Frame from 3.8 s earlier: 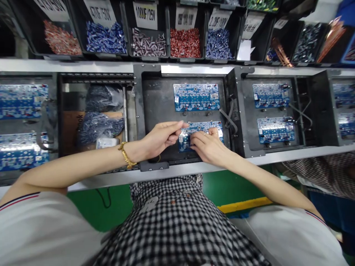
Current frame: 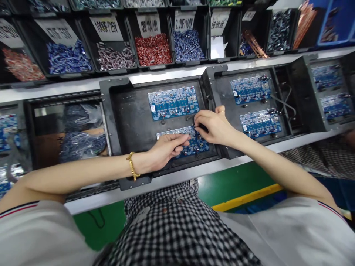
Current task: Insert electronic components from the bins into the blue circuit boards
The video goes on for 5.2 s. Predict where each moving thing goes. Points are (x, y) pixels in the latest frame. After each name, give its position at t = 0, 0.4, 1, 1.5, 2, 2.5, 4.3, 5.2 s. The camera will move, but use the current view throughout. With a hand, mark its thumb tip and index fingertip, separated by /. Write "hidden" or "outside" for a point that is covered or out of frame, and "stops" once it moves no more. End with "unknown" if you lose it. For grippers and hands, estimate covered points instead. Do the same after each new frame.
handful of small brown capacitors: (186, 140) (187, 136) (184, 136) (187, 136) (186, 135) (185, 124) hidden hidden
left hand: (188, 136)/(190, 140) (187, 136)/(192, 136) (185, 133)/(190, 136) (188, 132)/(191, 138) (189, 131)/(192, 138) (187, 118)/(187, 127) unknown
right hand: (199, 127)/(198, 129) (199, 127)/(197, 128) (197, 127)/(199, 128) (192, 133)/(192, 133) (200, 127)/(199, 128) (188, 121)/(189, 123) (192, 88)/(187, 91) (183, 35)/(188, 44)

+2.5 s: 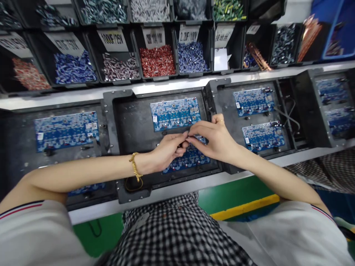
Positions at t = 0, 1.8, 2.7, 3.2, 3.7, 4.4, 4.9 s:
handful of small dark capacitors: hidden hidden hidden (172, 102) (185, 115) stops
right hand: (190, 136)/(190, 136) (194, 99)/(189, 102) (188, 47)/(192, 56) (175, 93)/(173, 94) (195, 95)/(192, 99) (192, 96)/(192, 102) (192, 100)/(189, 105)

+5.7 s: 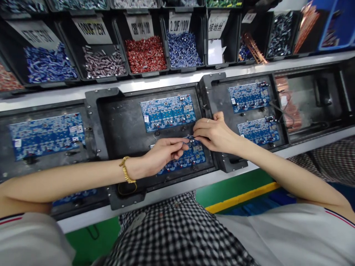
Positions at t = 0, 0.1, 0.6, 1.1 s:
handful of small dark capacitors: (185, 142) (186, 141) (186, 141) (183, 152)
left hand: (185, 146)/(191, 143) (186, 143)/(191, 143) (186, 140)/(191, 146) (188, 145)/(189, 155)

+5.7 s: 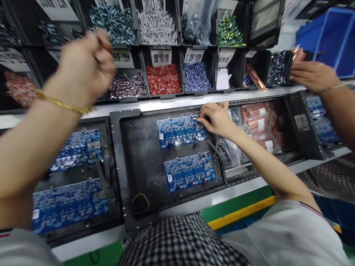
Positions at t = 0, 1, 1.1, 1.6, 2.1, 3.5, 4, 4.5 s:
few small teal capacitors: (101, 41) (163, 158) (162, 159) (162, 156) (161, 150) hidden hidden hidden
left hand: (116, 58)/(124, 57) (164, 155)/(170, 161) (163, 155)/(170, 158) (161, 153)/(168, 157) (161, 149)/(168, 156) unknown
right hand: (199, 118)/(203, 120) (165, 137)/(162, 139) (166, 138)/(163, 139) (167, 138)/(163, 139) (165, 142)/(167, 141) (194, 167)/(193, 166) (173, 183)/(172, 183) (171, 184)/(172, 184)

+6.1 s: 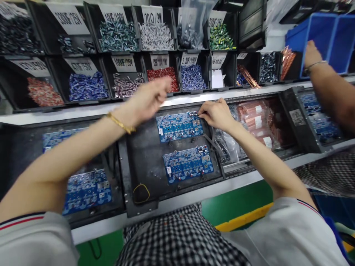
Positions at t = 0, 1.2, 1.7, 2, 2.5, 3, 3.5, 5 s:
black tray with two blue circuit boards: (173, 148) (173, 148) (207, 137) (235, 131) (251, 130) stops
black tray with two blue circuit boards: (64, 170) (64, 170) (105, 163) (130, 158) (172, 151) stops
right hand: (201, 114)/(200, 116) (214, 148)/(213, 148) (243, 144)/(242, 145) (266, 139)/(266, 141) (207, 142)/(201, 123) (195, 123)/(196, 127) (199, 114)/(202, 116) (212, 149)/(209, 152)

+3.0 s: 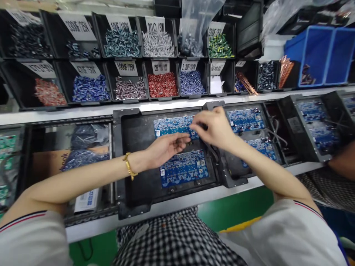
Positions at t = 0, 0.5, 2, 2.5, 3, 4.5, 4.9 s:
right hand: (191, 126)/(192, 130) (197, 118)/(200, 120) (208, 153)/(205, 156) (208, 154)/(206, 156) (205, 154)/(203, 157) (157, 121)/(159, 124) (164, 130)/(162, 131)

